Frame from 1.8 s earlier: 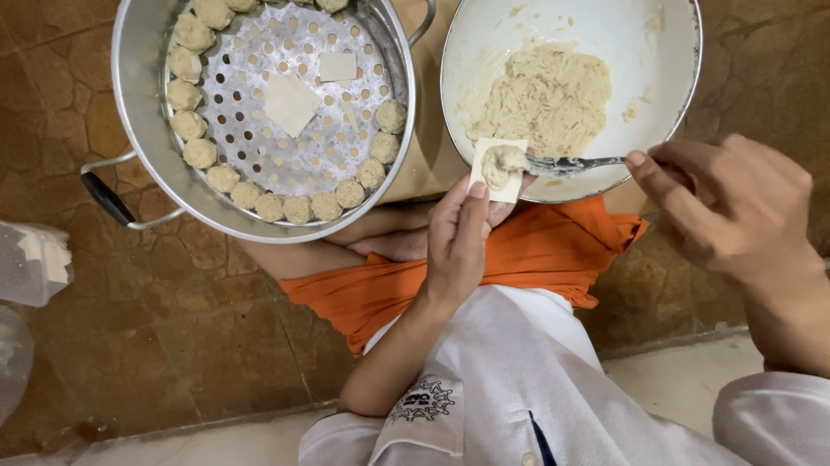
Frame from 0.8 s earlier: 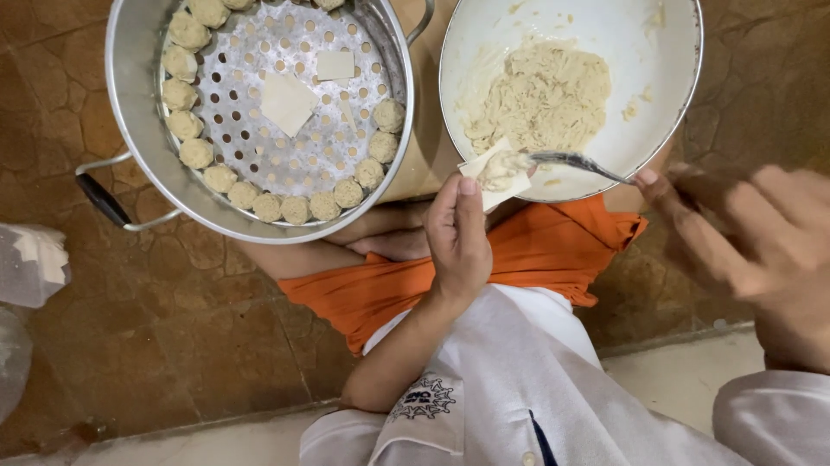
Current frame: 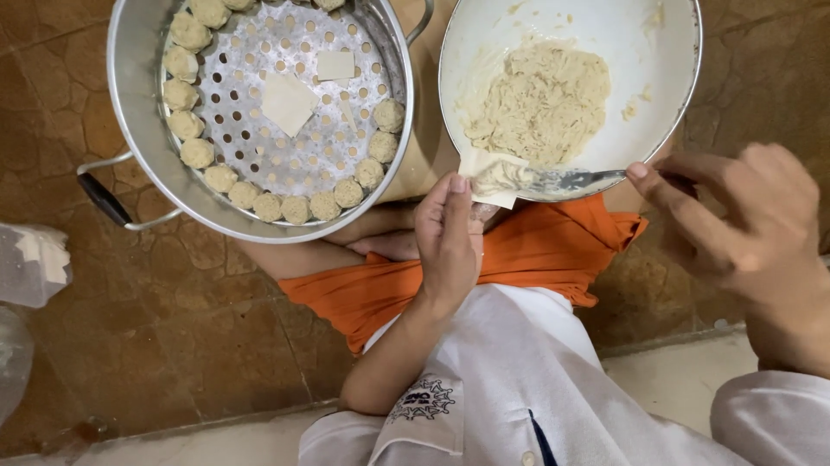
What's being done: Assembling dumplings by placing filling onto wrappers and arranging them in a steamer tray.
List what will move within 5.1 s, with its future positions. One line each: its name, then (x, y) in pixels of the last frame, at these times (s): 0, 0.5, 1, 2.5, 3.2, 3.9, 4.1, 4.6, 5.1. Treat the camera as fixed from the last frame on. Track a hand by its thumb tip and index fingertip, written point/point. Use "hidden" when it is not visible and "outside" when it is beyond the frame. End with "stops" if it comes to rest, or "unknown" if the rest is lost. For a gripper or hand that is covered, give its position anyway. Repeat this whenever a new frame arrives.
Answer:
metal fork: (610, 175) (616, 179) (609, 177) (604, 180) (609, 188) (595, 177) (597, 179) (616, 179) (645, 151)
square dumpling wrapper with filling: (493, 176) (505, 177) (502, 176) (488, 195) (496, 190) (503, 181) (501, 183) (495, 189) (480, 166)
left hand: (459, 179)/(461, 217) (479, 181)/(460, 223) (478, 183)/(460, 223) (465, 197)/(478, 198) (471, 192)/(465, 231) (480, 198)/(467, 232) (473, 190)/(466, 230) (467, 189)/(469, 210) (455, 171)/(480, 148)
right hand: (676, 171)/(635, 168) (693, 181)/(660, 165) (667, 185)/(634, 176) (656, 174)/(632, 174) (655, 189)/(634, 182) (675, 188)/(627, 182) (643, 178)/(630, 183) (706, 172)/(655, 165) (734, 163)/(683, 150)

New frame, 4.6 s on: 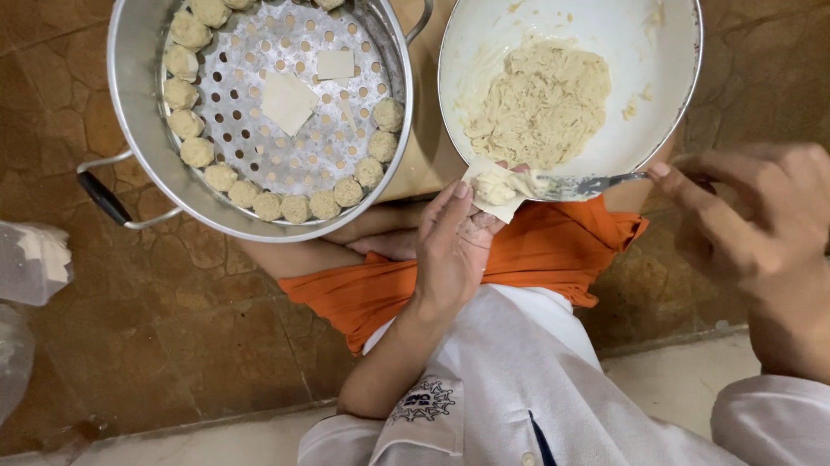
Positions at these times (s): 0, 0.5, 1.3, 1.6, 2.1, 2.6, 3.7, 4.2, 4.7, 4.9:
metal fork: (616, 179) (646, 151) (560, 142) (552, 136) (556, 135) (577, 130) (586, 180) (581, 188) (568, 185) (579, 184)
square dumpling wrapper with filling: (495, 189) (480, 166) (457, 117) (461, 119) (458, 118) (461, 121) (475, 198) (466, 200) stops
left hand: (467, 189)/(469, 210) (455, 170)/(480, 148) (432, 125)/(451, 102) (435, 125)/(457, 104) (431, 126)/(453, 105) (438, 131)/(448, 108) (448, 202)/(479, 186) (438, 206)/(470, 168) (437, 206)/(460, 171) (436, 206)/(461, 181)
right hand: (707, 172)/(656, 165) (735, 163)/(685, 150) (558, 135)/(597, 153) (550, 124)/(586, 135) (562, 120)/(582, 133) (590, 120)/(595, 129) (658, 174)/(590, 169) (659, 184)/(590, 181) (634, 181)/(574, 176) (653, 177)/(588, 175)

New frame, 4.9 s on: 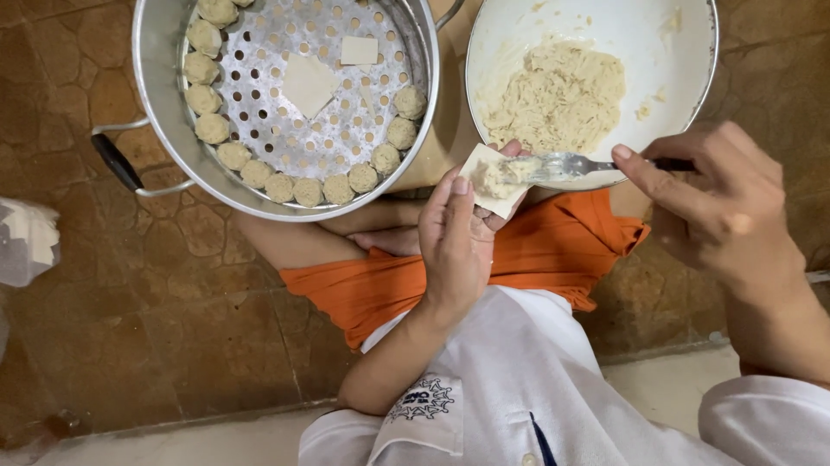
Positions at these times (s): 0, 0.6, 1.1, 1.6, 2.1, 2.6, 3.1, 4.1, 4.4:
metal fork: (607, 166) (619, 179) (619, 182) (649, 180) (613, 200) (604, 197) (637, 193) (606, 181) (617, 175)
square dumpling wrapper with filling: (495, 179) (497, 181) (508, 182) (513, 192) (505, 190) (502, 190) (504, 195) (503, 193) (494, 191)
left hand: (466, 181)/(491, 159) (469, 189)/(495, 149) (490, 198)/(520, 178) (483, 202)/(518, 186) (487, 208)/(527, 187) (480, 194)/(513, 158) (476, 195)/(515, 160) (468, 195)/(486, 229) (457, 183)/(494, 174)
right hand: (680, 161)/(618, 155) (738, 176)/(671, 157) (706, 179)/(654, 174) (765, 189)/(694, 168) (662, 202)/(651, 213) (675, 206)/(630, 193) (687, 175)/(662, 190) (656, 168)/(625, 174) (700, 164)/(636, 167)

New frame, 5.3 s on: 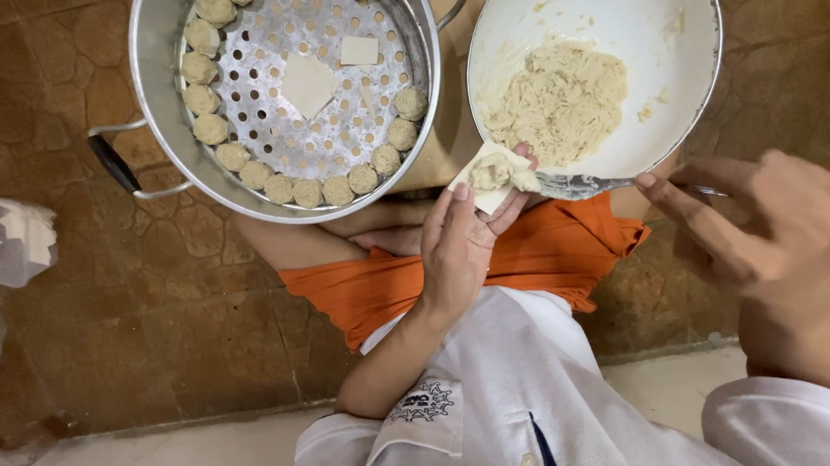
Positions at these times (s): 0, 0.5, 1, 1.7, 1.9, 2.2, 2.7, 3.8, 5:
metal fork: (620, 183) (615, 170) (610, 179) (645, 105) (651, 123) (606, 123) (556, 116) (618, 110) (605, 155)
square dumpling wrapper with filling: (490, 176) (506, 173) (502, 182) (485, 162) (483, 153) (466, 120) (472, 116) (481, 129) (489, 161)
left hand: (467, 188)/(495, 158) (482, 199)/(507, 160) (467, 180)/(477, 212) (457, 165)/(488, 134) (458, 152)/(482, 125) (442, 124)/(463, 95) (449, 117)/(475, 92) (461, 128)/(481, 104) (456, 164)/(484, 142)
right hand: (709, 184)/(647, 172) (685, 191)/(657, 171) (649, 187)/(630, 184) (719, 119)/(683, 117) (678, 115)/(685, 135) (609, 117)/(642, 138) (574, 105)/(591, 124) (640, 105)/(649, 115) (650, 143)/(621, 143)

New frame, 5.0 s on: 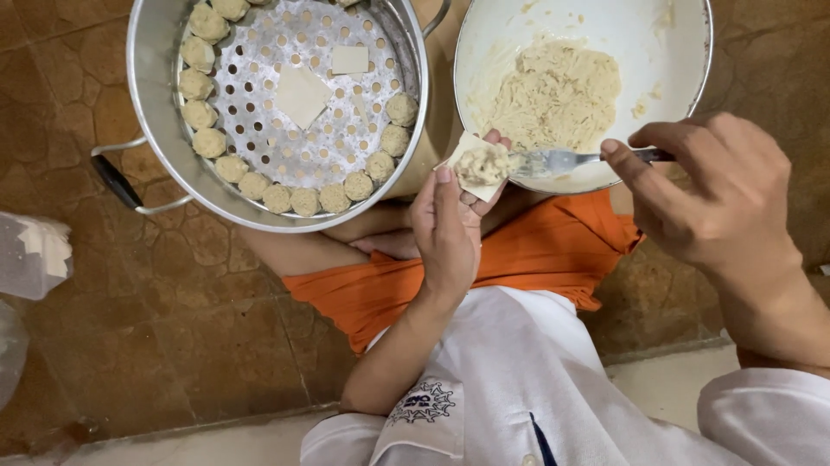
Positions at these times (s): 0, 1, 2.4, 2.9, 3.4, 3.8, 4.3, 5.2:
metal fork: (591, 158) (597, 164) (573, 178) (577, 182) (578, 184) (579, 185) (585, 179) (587, 183)
square dumpling wrapper with filling: (479, 167) (490, 169) (489, 169) (496, 180) (500, 188) (500, 190) (500, 187) (487, 192)
left hand: (445, 171)/(474, 148) (466, 189)/(490, 164) (469, 187)/(465, 226) (465, 186)/(500, 193) (465, 190)/(505, 184) (461, 192)/(479, 230) (466, 191)/(485, 224) (455, 199)/(483, 173)
right hand: (637, 145)/(606, 146) (663, 146)/(634, 162) (600, 185)/(590, 183) (613, 175)/(603, 175) (595, 169)/(616, 187) (599, 167)/(625, 190) (615, 154)/(624, 174) (601, 153)/(640, 181)

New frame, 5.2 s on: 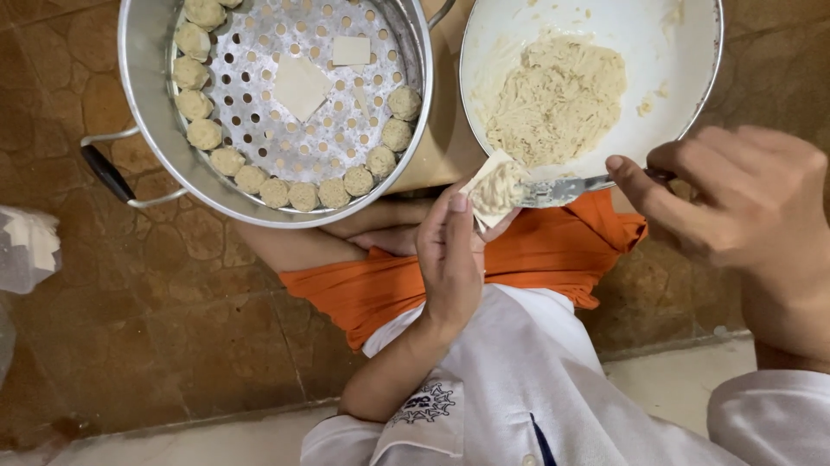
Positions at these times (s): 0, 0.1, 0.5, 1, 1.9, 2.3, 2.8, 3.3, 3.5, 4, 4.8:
metal fork: (597, 183) (600, 181) (592, 184) (591, 187) (597, 162) (610, 173) (615, 170) (593, 185) (586, 190) (584, 191) (600, 183)
square dumpling wrapper with filling: (494, 190) (500, 190) (502, 203) (501, 196) (504, 160) (499, 166) (505, 164) (507, 176) (504, 179) (495, 187) (500, 191)
left hand: (462, 197)/(491, 171) (468, 205)/(489, 172) (478, 187)/(508, 167) (475, 185)/(505, 165) (479, 157)/(496, 167) (471, 170)/(487, 189) (486, 187)/(496, 150) (487, 185)/(507, 193) (486, 188)/(514, 176) (466, 188)/(500, 169) (470, 186)/(478, 223)
right hand: (612, 153)/(651, 182) (624, 145)/(639, 172) (615, 150)/(615, 170) (609, 161)/(652, 185) (629, 142)/(626, 153) (670, 164)/(645, 162) (651, 170)/(658, 170) (647, 176)/(650, 210) (661, 187)/(653, 230) (609, 186)/(614, 192) (622, 169)/(629, 176)

